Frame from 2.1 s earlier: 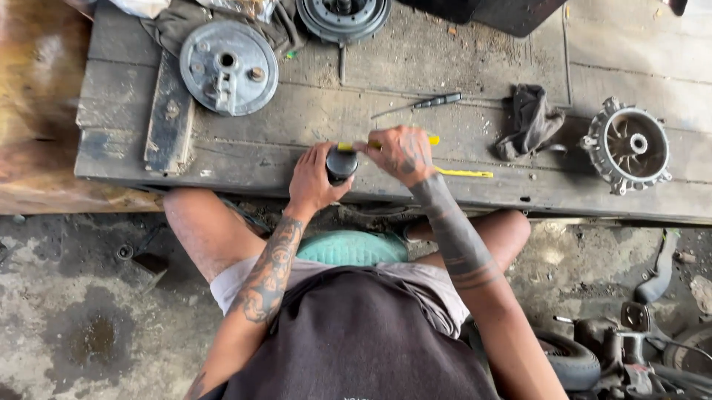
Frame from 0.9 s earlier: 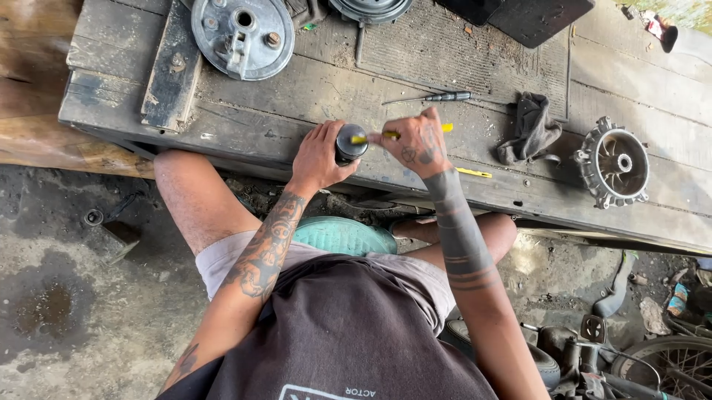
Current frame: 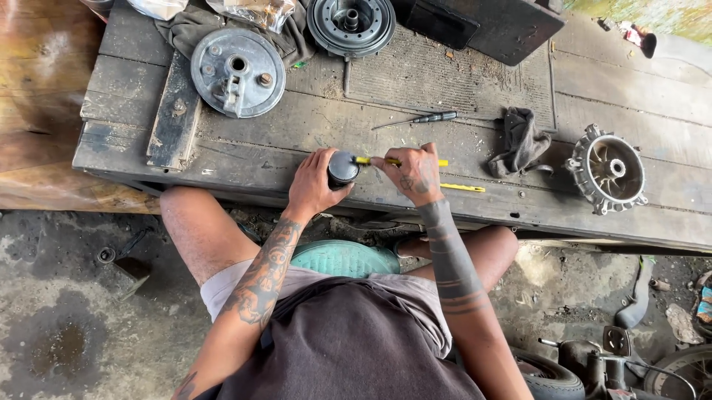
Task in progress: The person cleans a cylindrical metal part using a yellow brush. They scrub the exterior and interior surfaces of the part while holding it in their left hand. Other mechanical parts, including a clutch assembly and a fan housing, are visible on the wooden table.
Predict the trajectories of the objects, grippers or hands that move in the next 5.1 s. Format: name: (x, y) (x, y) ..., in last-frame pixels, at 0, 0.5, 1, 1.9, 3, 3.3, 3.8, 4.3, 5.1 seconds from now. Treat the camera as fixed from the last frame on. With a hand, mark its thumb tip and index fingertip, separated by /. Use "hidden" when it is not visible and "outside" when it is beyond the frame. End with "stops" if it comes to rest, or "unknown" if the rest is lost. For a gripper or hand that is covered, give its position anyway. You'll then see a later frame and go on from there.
yellow wire brush: (395, 162) (392, 169) (387, 165) (367, 151) (382, 158) (382, 155) (384, 163) (383, 157) (390, 162)
right hand: (371, 161)/(390, 170) (367, 169)/(386, 178) (366, 166)/(382, 174) (344, 158)/(359, 166) (362, 163)/(374, 168) (361, 157)/(375, 165) (362, 166)/(377, 173) (362, 157)/(377, 167) (368, 161)/(383, 173)

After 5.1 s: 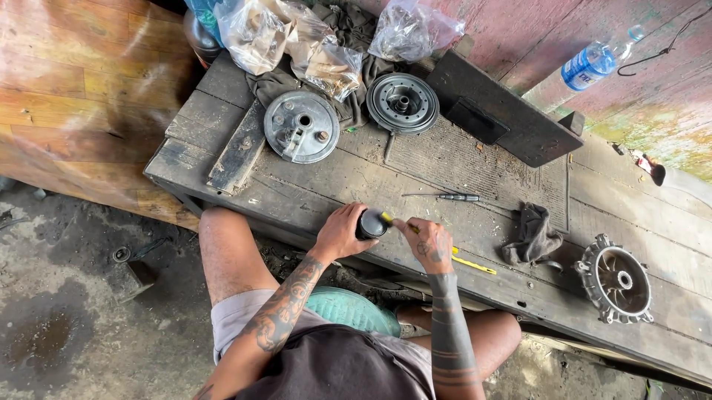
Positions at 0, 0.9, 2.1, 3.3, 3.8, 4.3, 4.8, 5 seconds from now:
yellow wire brush: (416, 230) (423, 229) (419, 225) (406, 225) (412, 240) (403, 248) (402, 250) (406, 245)
right hand: (397, 225)/(407, 238) (403, 218)/(411, 235) (396, 221)/(412, 223) (388, 224)/(396, 230) (395, 230)/(400, 244) (398, 234)/(402, 258) (395, 240)/(398, 257) (404, 238)/(406, 254)

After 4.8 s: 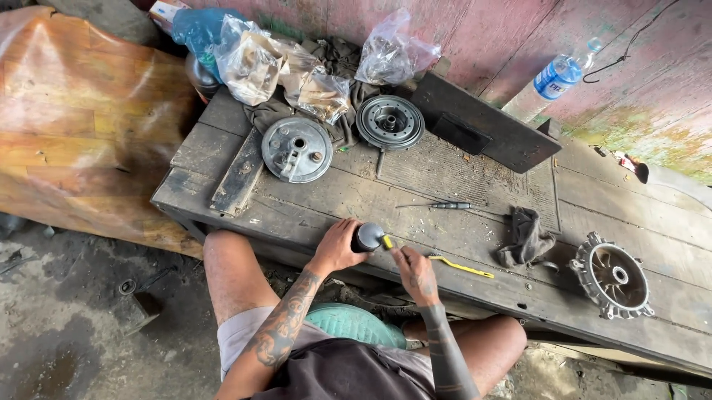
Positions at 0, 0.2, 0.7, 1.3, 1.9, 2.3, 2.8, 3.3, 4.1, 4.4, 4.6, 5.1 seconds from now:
yellow wire brush: (399, 259) (403, 254) (391, 274) (381, 276) stops
left hand: (370, 256)/(363, 229) (371, 255)/(360, 229) (369, 252)/(358, 227) (368, 248)/(361, 224) (368, 249)/(362, 221) (369, 246)/(363, 213) (365, 250)/(360, 219) (368, 251)/(356, 223) stops
right hand: (392, 250)/(397, 266) (401, 248)/(404, 263) (390, 257)/(389, 272) (382, 257)/(372, 272) (385, 256)/(374, 271) (379, 256)/(378, 261) (380, 255)/(370, 268) (378, 253)/(372, 270) (379, 254)/(377, 261) (381, 255)/(373, 270) (381, 253)/(377, 260) (380, 258)/(373, 264)

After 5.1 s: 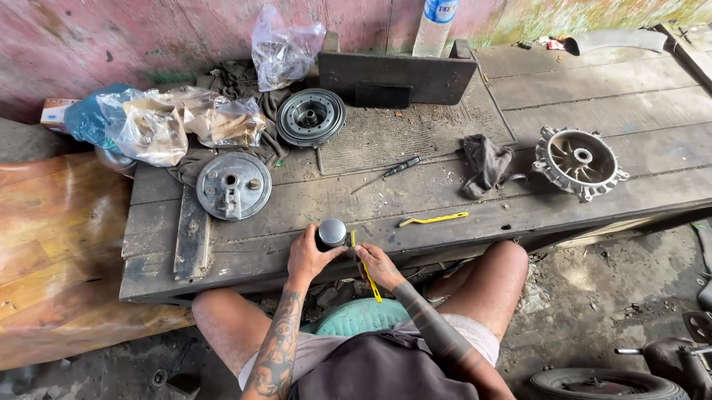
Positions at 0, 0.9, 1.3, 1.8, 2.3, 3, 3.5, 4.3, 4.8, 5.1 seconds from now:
yellow wire brush: (365, 267) (364, 271) (366, 272) (363, 279) (362, 271) (364, 272) (367, 271) (363, 262) (362, 253) (362, 261)
right hand: (354, 247)/(353, 254) (354, 249)/(357, 255) (356, 249)/(355, 269) (356, 255)/(353, 273) (355, 247)/(356, 268) (358, 249)/(363, 266) (360, 246)/(366, 266) (353, 242)/(362, 258) (356, 233)/(361, 250) (355, 242)/(361, 257)

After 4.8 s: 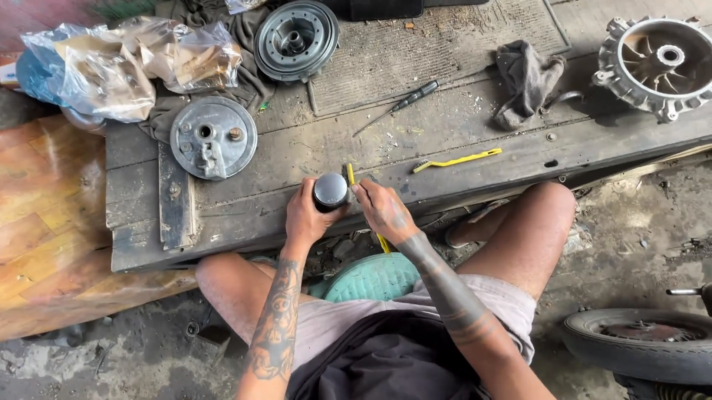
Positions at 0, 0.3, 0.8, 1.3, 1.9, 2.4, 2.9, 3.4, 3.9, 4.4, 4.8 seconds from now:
cylindrical metal part: (329, 191) (329, 189) (328, 186) (327, 184) (324, 189) (329, 190) (331, 189) (347, 179) (367, 142) (362, 143) (350, 140)
yellow wire brush: (367, 209) (368, 219) (368, 206) (369, 207) (366, 215) (370, 233) (360, 227) (411, 196) (405, 119) (372, 77) (366, 99)
left hand: (351, 207)/(322, 183) (349, 207)/(321, 181) (346, 205)/(322, 176) (343, 205)/(320, 175) (336, 208)/(321, 170) (336, 211)/(329, 171) (341, 212)/(330, 172) (354, 202)/(339, 164) (365, 165)/(364, 127) (362, 162)/(360, 129) (356, 161)/(354, 130)
right hand: (358, 186)/(366, 205) (358, 197)/(367, 214) (357, 181)/(365, 199) (354, 181)/(361, 198) (354, 197)/(359, 212) (361, 206)/(369, 229) (347, 206)/(355, 221) (399, 179)/(394, 188) (392, 116)/(401, 133) (353, 100)/(361, 95) (350, 126)/(360, 121)

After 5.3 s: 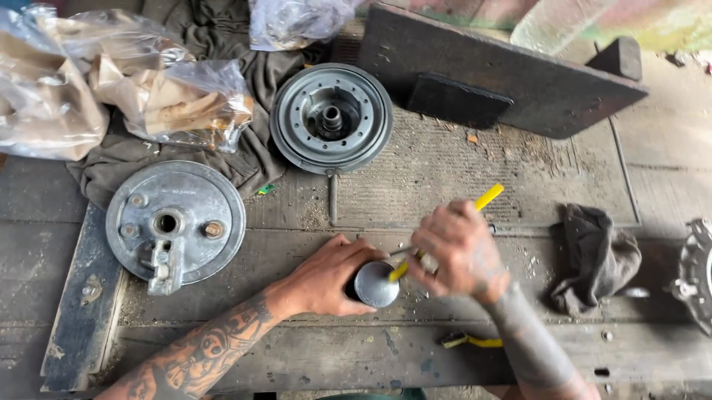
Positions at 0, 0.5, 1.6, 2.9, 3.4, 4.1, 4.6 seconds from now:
yellow wire brush: (443, 236) (437, 233) (438, 234) (431, 245) (425, 257) (442, 243) (451, 233)
left hand: (376, 314)/(384, 263) (379, 315)/(382, 269) (376, 307)/(385, 258) (369, 301)/(390, 256) (361, 299)/(390, 256) stops
right hand: (406, 260)/(423, 251) (401, 248)/(417, 241) (395, 249)/(414, 243) (389, 270)/(406, 264) (388, 285)/(404, 280) (404, 267)/(421, 269) (413, 255)/(426, 256)

